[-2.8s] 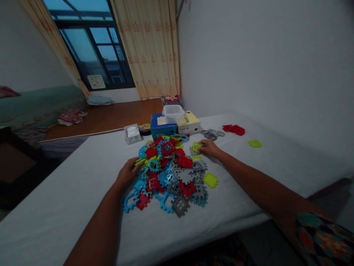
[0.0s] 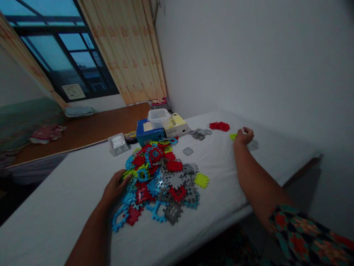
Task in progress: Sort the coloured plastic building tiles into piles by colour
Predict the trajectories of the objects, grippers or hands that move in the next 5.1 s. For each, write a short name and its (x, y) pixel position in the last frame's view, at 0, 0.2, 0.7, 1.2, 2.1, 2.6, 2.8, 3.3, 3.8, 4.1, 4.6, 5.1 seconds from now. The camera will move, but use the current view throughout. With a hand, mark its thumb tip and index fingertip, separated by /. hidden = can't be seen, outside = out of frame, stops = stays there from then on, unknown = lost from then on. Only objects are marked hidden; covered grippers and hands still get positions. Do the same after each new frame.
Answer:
red gear tile: (174, 166) (174, 166) (174, 166) (174, 166) (174, 166) (179, 151) (187, 143) (224, 126) hidden hidden hidden hidden
red tile: hidden hidden hidden hidden hidden (172, 166) (172, 166) (172, 166) (172, 166) (170, 159) (213, 125) hidden
right hand: (222, 125)/(224, 122) (210, 132)/(210, 130) (190, 149)/(190, 150) unknown

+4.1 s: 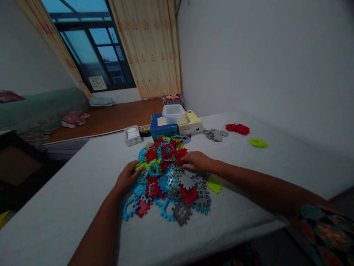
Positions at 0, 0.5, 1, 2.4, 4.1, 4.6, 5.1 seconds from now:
red tile: (181, 157) (230, 126) hidden hidden hidden hidden hidden
red gear tile: hidden hidden hidden (181, 154) (197, 146) (244, 125) hidden
right hand: (184, 167)/(180, 164) (231, 126)/(230, 125) (210, 131)/(208, 129) unknown

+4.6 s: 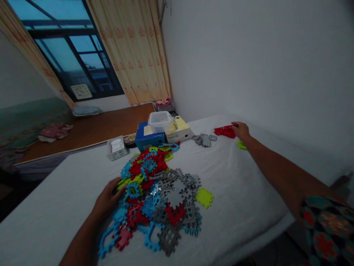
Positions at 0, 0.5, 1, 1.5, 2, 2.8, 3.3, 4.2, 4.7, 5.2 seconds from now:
grey square frame tile: hidden hidden (175, 170) (182, 158) (210, 138) hidden hidden hidden hidden hidden
grey toothed tile: hidden hidden hidden hidden hidden (184, 170) (185, 165) (196, 142) (198, 140) hidden

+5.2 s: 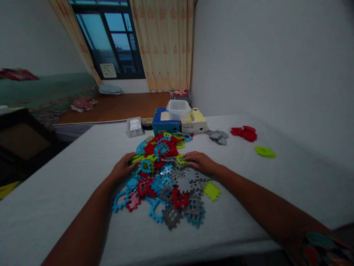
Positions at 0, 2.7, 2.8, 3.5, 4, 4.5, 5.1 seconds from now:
grey square tile: (203, 175) (203, 175) (203, 175) (202, 171) (215, 137) (216, 134) hidden
right hand: (187, 165)/(183, 162) (223, 135)/(223, 127) (223, 136)/(221, 129) (207, 177)/(201, 167) (218, 137)/(221, 138) (219, 134)/(219, 132) (197, 179)/(187, 168)

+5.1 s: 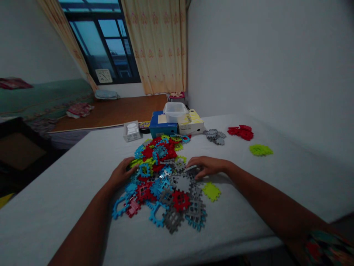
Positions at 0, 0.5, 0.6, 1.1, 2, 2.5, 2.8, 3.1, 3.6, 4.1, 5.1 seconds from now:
solid grey gear tile: (191, 169) (189, 163) (188, 163) (202, 145) hidden hidden hidden hidden hidden hidden hidden
grey window tile: hidden (198, 177) (198, 177) (198, 177) (199, 176) (214, 138) (211, 140) (211, 140) hidden hidden hidden
solid grey tile: hidden (191, 182) (191, 182) (191, 182) (191, 182) (191, 182) (191, 182) (193, 179) (203, 156) (215, 135) hidden
grey square tile: hidden hidden hidden hidden hidden hidden hidden hidden (192, 183) (192, 183) (199, 154)
right hand: (196, 180)/(186, 170) (194, 161)/(190, 154) (192, 165)/(187, 158) (206, 144)/(208, 144) (203, 182)/(195, 172) (213, 139)/(217, 138) (213, 139)/(215, 135) (200, 183)/(190, 171) (202, 157)/(203, 155) (219, 135)/(221, 130) (201, 151)/(203, 151)

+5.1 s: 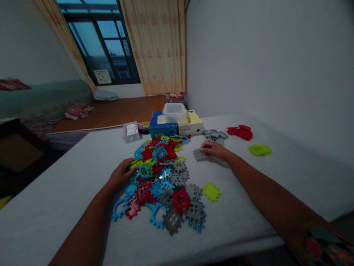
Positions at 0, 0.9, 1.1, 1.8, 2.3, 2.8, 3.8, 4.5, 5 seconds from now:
grey square tile: (199, 154) (219, 141) hidden hidden hidden hidden hidden hidden hidden
grey spoked gear tile: (180, 166) (180, 166) (180, 168) (196, 146) (213, 135) hidden hidden hidden hidden
lime green square frame tile: (181, 159) (181, 159) (181, 159) (181, 159) (181, 159) (188, 158) hidden (243, 154) (243, 154)
left hand: (138, 167)/(136, 161) (138, 167)/(136, 161) (138, 167)/(137, 161) (137, 167)/(136, 160) (138, 167)/(136, 161) (138, 167)/(136, 161) (143, 167)/(147, 161) (173, 166)/(177, 158) (193, 238)/(204, 217)
right hand: (201, 152)/(203, 151) (196, 153)/(192, 150) (186, 171)/(177, 165) (201, 143)/(199, 144) (216, 134)/(217, 129) (190, 161)/(187, 160) unknown

